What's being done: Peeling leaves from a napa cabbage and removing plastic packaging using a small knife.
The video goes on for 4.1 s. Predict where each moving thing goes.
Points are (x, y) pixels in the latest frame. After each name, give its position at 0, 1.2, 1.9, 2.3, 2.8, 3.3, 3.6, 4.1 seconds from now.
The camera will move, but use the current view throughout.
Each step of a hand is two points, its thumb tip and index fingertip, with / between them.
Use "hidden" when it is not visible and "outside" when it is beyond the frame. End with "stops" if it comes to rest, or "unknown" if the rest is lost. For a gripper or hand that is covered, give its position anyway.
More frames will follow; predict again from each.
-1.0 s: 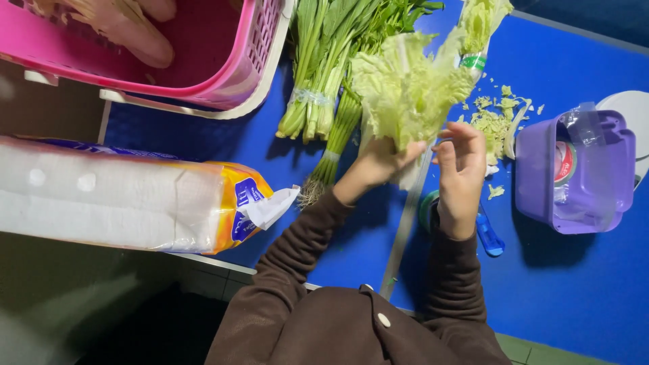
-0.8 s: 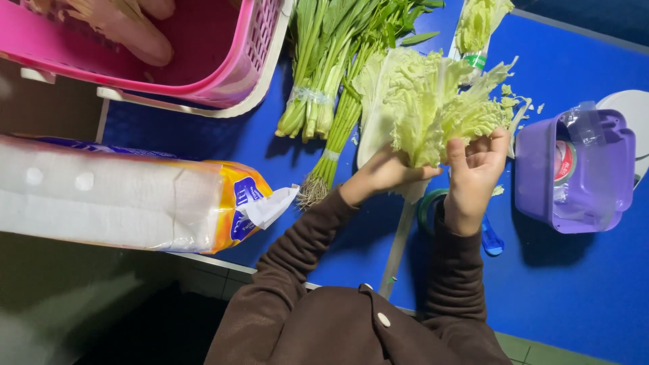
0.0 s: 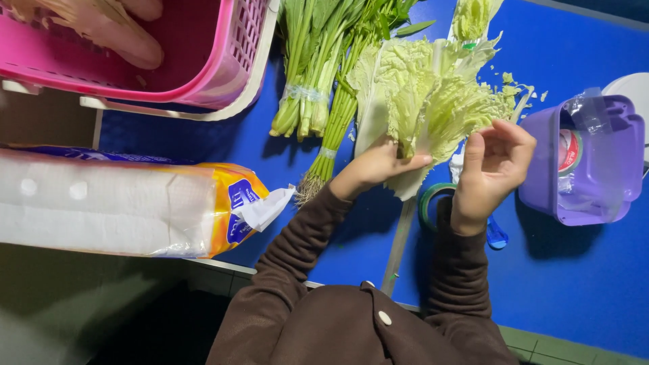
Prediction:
left hand: (431, 162)/(431, 145) (456, 167)/(428, 126) (434, 162)/(434, 128) (428, 180)/(428, 135) (415, 157)/(420, 147) (417, 149)/(422, 127) (419, 151)/(422, 136) (415, 159)/(421, 137)
right hand: (479, 130)/(496, 125) (471, 132)/(477, 128) (473, 129)/(477, 124) (485, 130)/(490, 117) (471, 133)/(483, 130) (477, 129)/(480, 123) (478, 127)/(492, 114) (474, 130)/(488, 131)

